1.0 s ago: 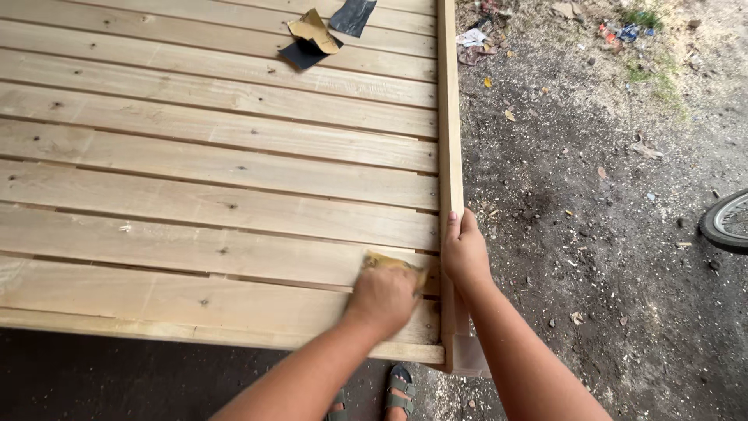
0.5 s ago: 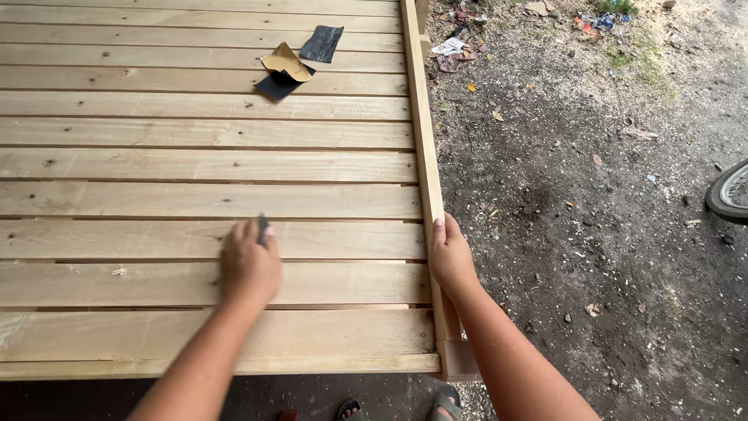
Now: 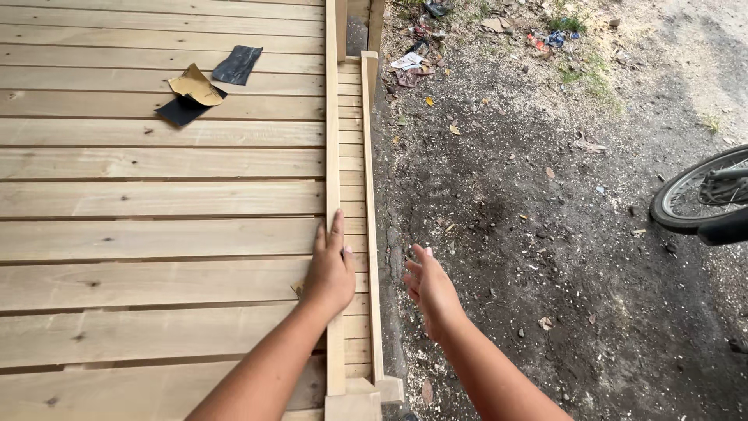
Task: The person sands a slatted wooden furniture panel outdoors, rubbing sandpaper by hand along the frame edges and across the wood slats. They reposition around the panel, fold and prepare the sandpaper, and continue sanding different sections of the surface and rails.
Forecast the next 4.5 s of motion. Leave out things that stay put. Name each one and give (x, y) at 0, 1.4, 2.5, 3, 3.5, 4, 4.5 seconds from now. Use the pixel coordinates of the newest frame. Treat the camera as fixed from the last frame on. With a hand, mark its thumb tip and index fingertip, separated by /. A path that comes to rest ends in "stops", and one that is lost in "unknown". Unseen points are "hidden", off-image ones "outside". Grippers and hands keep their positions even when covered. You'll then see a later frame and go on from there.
folded tan and black sandpaper: (300, 287) (315, 157) (303, 72) (310, 13) outside (261, 80) (175, 150)
worn dark gray sandpaper strip: (237, 64) (237, 64) (237, 64) (237, 64) (237, 64) (237, 64) (152, 106)
curled tan sandpaper piece: (195, 85) (195, 85) (195, 85) (195, 85) (195, 85) (195, 85) (113, 133)
flat black sandpaper piece: (183, 109) (183, 109) (183, 109) (183, 109) (183, 109) (183, 109) (104, 153)
left hand: (347, 246)/(336, 208) (325, 167)/(306, 122) (317, 76)/(293, 45) (319, 5)/(307, 18) outside (240, 66)/(248, 87) (154, 152)/(141, 179)
right hand: (427, 249)/(417, 245) (399, 191)/(391, 189) (351, 71)/(340, 83) (344, 25)/(336, 33) outside (286, 34)/(268, 32) (234, 118)/(205, 118)

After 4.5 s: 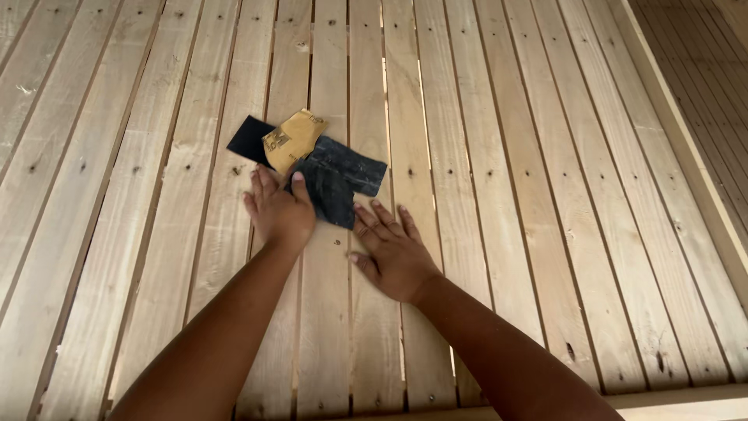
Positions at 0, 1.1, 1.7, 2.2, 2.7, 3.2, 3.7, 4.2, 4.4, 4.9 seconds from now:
folded tan and black sandpaper: (326, 194) (217, 330) (254, 134) (231, 320) (262, 346) (336, 340) (406, 335) (425, 338) (373, 337) (369, 337)
worn dark gray sandpaper strip: (348, 166) (359, 117) stops
curled tan sandpaper piece: (292, 140) (309, 94) stops
flat black sandpaper piece: (254, 140) (281, 86) stops
left hand: (300, 178)/(285, 170) (241, 347)/(232, 347) (283, 143)/(272, 155) (226, 366)/(212, 363) (242, 386)/(275, 368) (436, 366)/(456, 364) (426, 388)/(461, 392) (440, 389)/(468, 391) (387, 396)/(410, 396) (379, 392)/(400, 392)
right hand: (352, 257)/(354, 221) (349, 195)/(360, 158) (304, 213)/(329, 173) (317, 223)/(338, 187) (385, 323)/(401, 287) (445, 348)/(459, 322) (499, 402)/outside outside (504, 420)/outside (501, 415)/outside

